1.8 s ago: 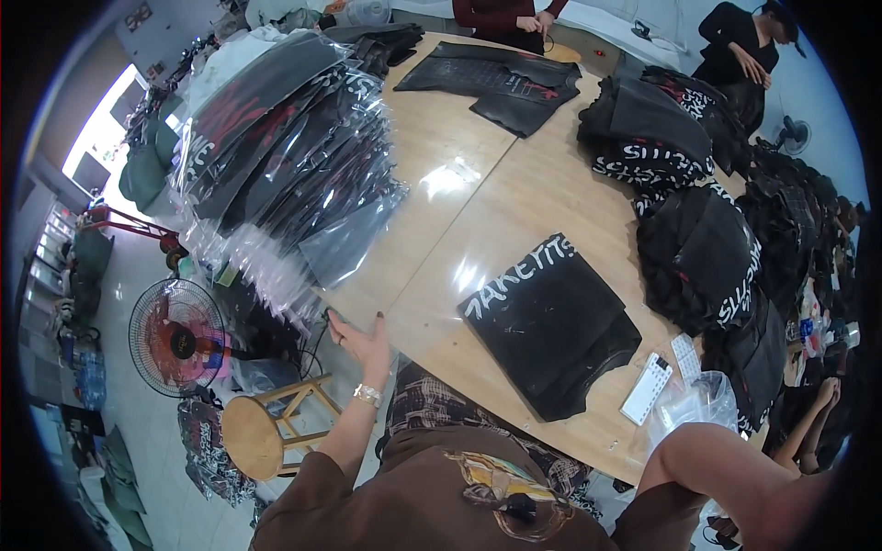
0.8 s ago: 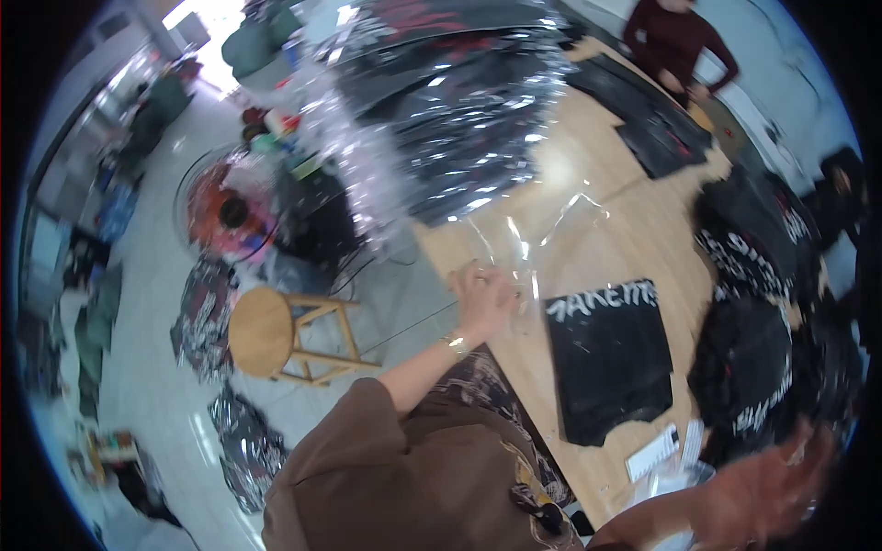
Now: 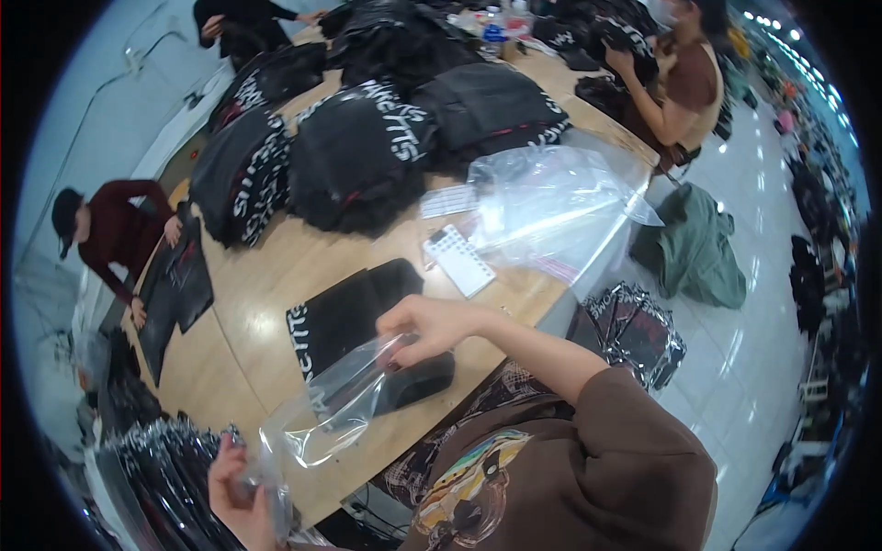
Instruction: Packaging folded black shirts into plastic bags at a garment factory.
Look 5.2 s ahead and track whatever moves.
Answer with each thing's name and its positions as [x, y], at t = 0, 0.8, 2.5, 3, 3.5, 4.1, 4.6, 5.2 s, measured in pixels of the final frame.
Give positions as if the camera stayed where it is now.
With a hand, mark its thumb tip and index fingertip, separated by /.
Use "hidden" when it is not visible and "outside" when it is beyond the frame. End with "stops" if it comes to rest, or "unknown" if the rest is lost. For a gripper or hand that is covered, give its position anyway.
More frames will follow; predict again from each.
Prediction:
clear plastic bag: [324, 410] [382, 286] [411, 356] [506, 330] [626, 330] [587, 282] [572, 236] [574, 206]
left hand: [269, 484]/[247, 472] [415, 346]/[392, 310] [392, 347]/[356, 311] [442, 320]/[432, 282] [424, 319]/[421, 299] [502, 299]/[501, 288] [578, 272]/[577, 260] [595, 167]/[594, 165]
right hand: [399, 366]/[396, 359] [447, 368]/[442, 343] [400, 310]/[407, 299] [567, 319]/[556, 318] [646, 332]/[643, 338] [607, 259]/[607, 265] [636, 253]/[638, 257] [577, 248]/[579, 238]

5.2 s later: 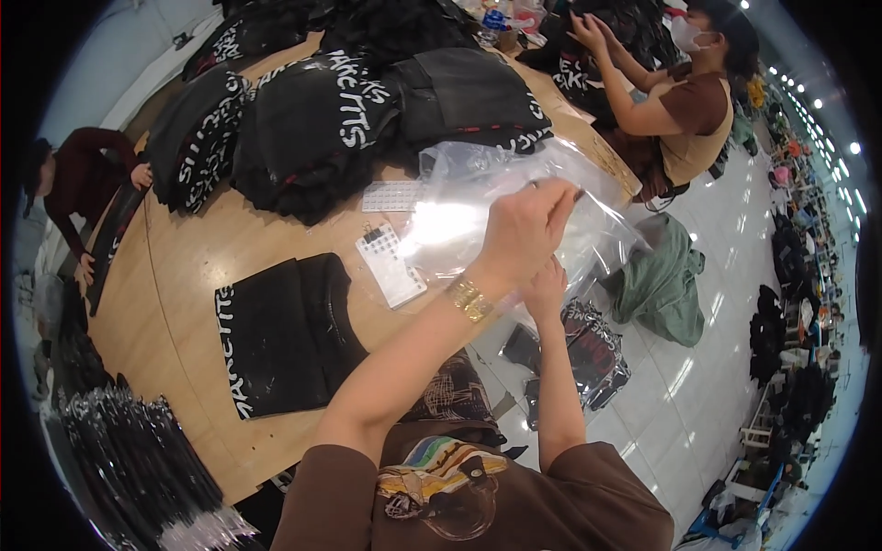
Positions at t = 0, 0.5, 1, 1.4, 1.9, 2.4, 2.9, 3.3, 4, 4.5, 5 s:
clear plastic bag: [531, 227] [338, 233] [290, 236] [190, 200] [284, 307] [323, 310] [325, 308] [332, 322] [333, 319] [629, 293] [607, 306]
clear plastic bag: hidden [524, 240] [498, 250] [522, 273] [522, 273] [522, 273] [522, 273] [522, 273] [522, 273] [522, 273] [512, 310]
left hand: [559, 196]/[559, 193] [255, 174]/[273, 178] [198, 193]/[217, 188] [82, 274]/[88, 259] [307, 371]/[307, 362] [355, 382]/[355, 368] [313, 381]/[291, 365] [293, 388]/[282, 375] [323, 399]/[290, 385] [342, 375]/[321, 353] [441, 347]/[431, 339]
right hand: [528, 267]/[532, 256] [545, 271]/[548, 260] [510, 283]/[504, 285] [324, 218]/[302, 221] [426, 311]/[414, 308] [425, 330]/[419, 320] [417, 313]/[413, 309] [421, 312]/[417, 306] [431, 309]/[424, 297] [633, 349]/[641, 339] [627, 342]/[623, 344]

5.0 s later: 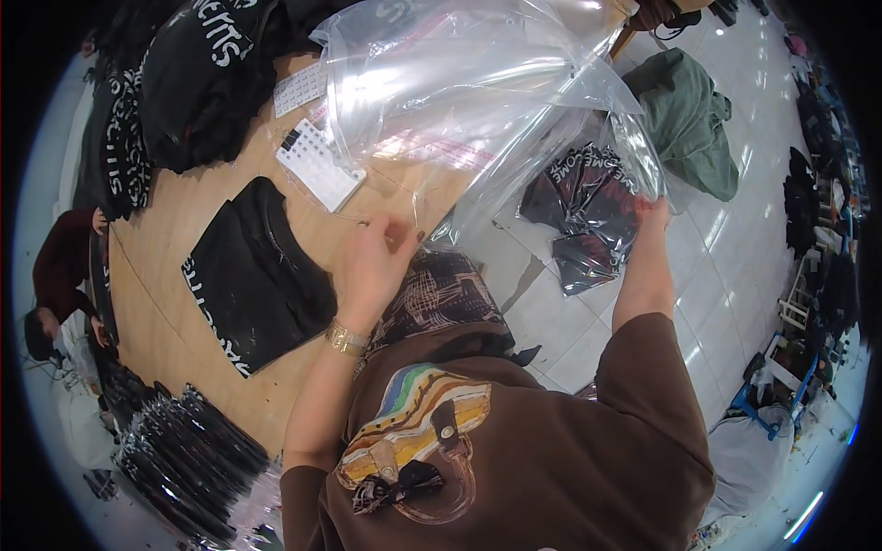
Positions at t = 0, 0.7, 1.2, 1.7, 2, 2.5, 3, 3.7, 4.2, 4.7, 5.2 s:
clear plastic bag: [627, 152] [540, 183] [606, 184] [711, 92] [116, 271] [199, 263] [262, 262] [253, 313] [225, 312] [211, 282] [190, 292]
clear plastic bag: [489, 172] [485, 190] [470, 106] [483, 95] [481, 58] [481, 58] hidden hidden hidden hidden hidden
left hand: [410, 237]/[397, 231] [426, 262]/[423, 258] [452, 118]/[465, 82] [429, 100]/[429, 74] [209, 196]/[267, 146] [156, 296]/[152, 291] [201, 290]/[201, 288] [250, 363]/[243, 366] [200, 348]/[173, 364] [245, 308]/[236, 304] [224, 312]/[215, 314]
right hand: [657, 195]/[653, 196] [565, 179]/[551, 175] [689, 133]/[682, 120] unknown

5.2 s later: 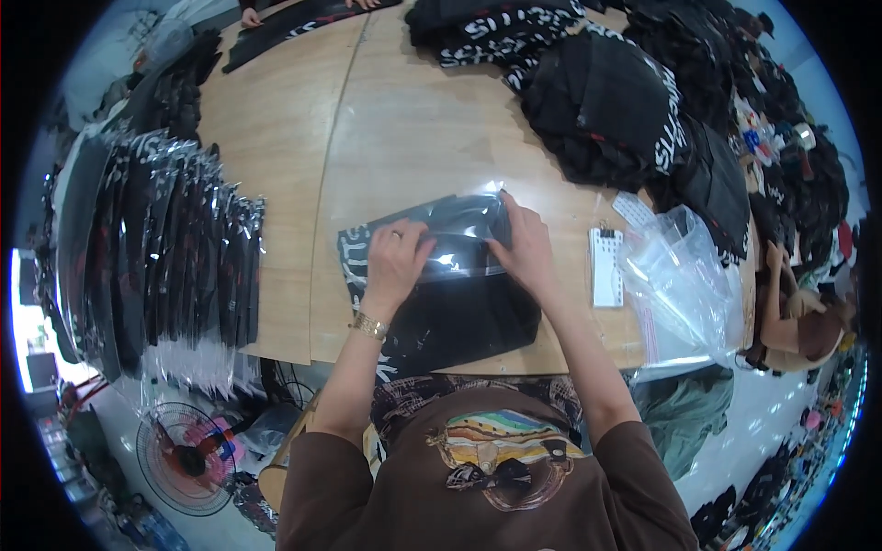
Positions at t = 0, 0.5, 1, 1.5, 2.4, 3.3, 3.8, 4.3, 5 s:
folded black shirt with white lettering: [441, 287] [453, 283] [429, 311] stops
clear plastic bag: [420, 186] [303, 178] [328, 153] [395, 172] [420, 167] [406, 143] [422, 145] [439, 146] [417, 158]
left hand: [427, 239]/[420, 231] [333, 224]/[327, 225] [380, 208]/[382, 196] [425, 214]/[431, 211] [437, 206]/[442, 174] [420, 215]/[435, 211] [407, 214]/[415, 206] [381, 196]/[385, 188] [357, 213]/[364, 189]
right hand: [497, 242]/[508, 195] [472, 293]/[465, 256] [445, 291]/[453, 258] [481, 202]/[490, 172] [507, 232]/[509, 236] [429, 141]/[431, 104] [473, 184]/[494, 153] [502, 216]/[507, 217] [369, 243]/[371, 233]

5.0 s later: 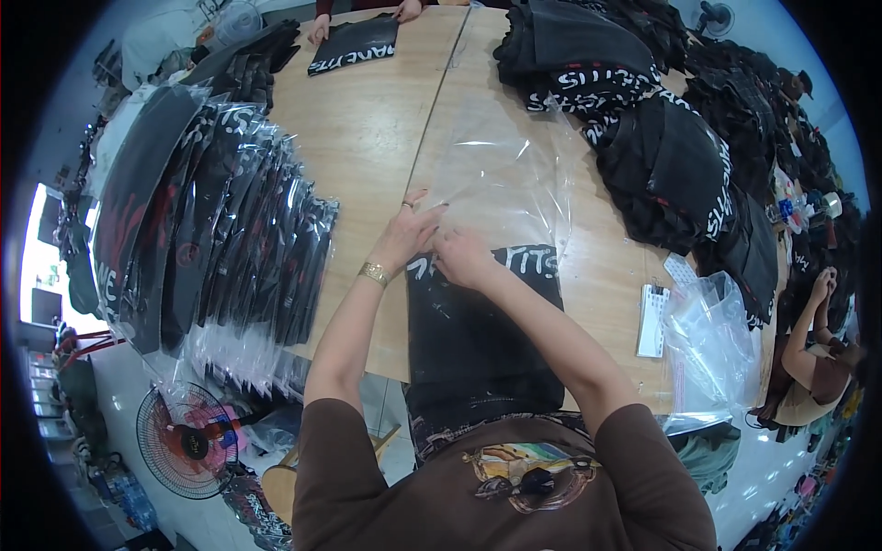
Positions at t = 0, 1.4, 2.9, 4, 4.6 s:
folded black shirt with white lettering: [485, 335] [501, 314] [520, 281] [520, 248] [520, 248]
clear plastic bag: [496, 186] [504, 185] [511, 267] [521, 254] [519, 251]
left hand: [429, 228]/[441, 206] [420, 262]/[415, 262] [424, 308]/[420, 311] [453, 348]/[455, 358] [451, 347]/[454, 359]
right hand: [438, 260]/[440, 250] [574, 259]/[574, 261] [589, 301]/[585, 305] [472, 361]/[472, 354] [469, 360]/[470, 356]

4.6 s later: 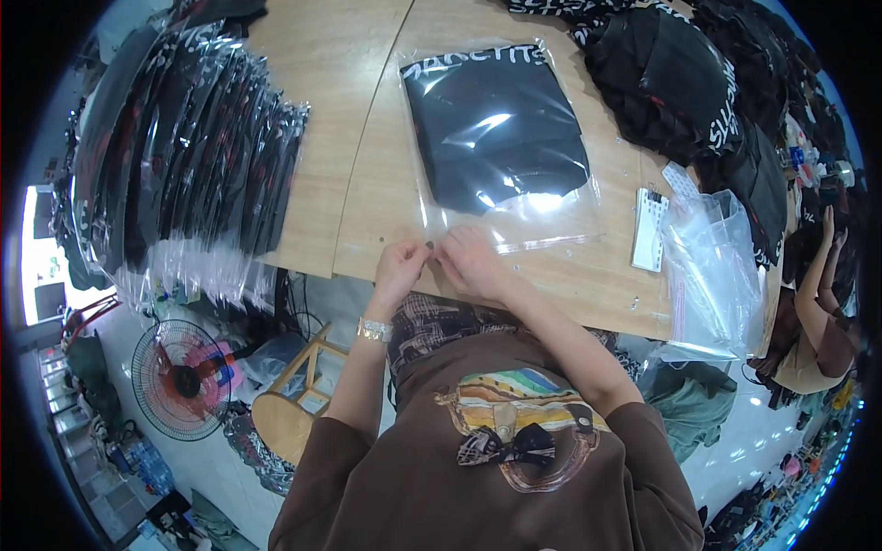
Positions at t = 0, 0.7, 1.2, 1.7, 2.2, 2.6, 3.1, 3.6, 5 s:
folded black shirt with white lettering: [496, 129] [496, 129] [496, 129] [496, 129] [496, 129] [496, 129] [496, 129] [487, 146] [482, 150]
clear plastic bag: [502, 145] [498, 145] [488, 149] [485, 148] stops
left hand: [428, 248]/[432, 261] [411, 245]/[415, 259] [394, 235]/[391, 245] [394, 240]/[391, 246] [392, 240]/[389, 244] [394, 243]/[390, 248] [380, 232]/[386, 221] [383, 242]/[388, 236] [426, 213]/[413, 177]
right hand: [446, 261]/[447, 256] [740, 248]/[738, 247] [657, 264]/[664, 253] [721, 288]/[721, 287] [639, 283]/[637, 268] [684, 305]/[680, 310] [631, 271]/[635, 261] [581, 245]/[576, 236] [554, 165]/[572, 161]

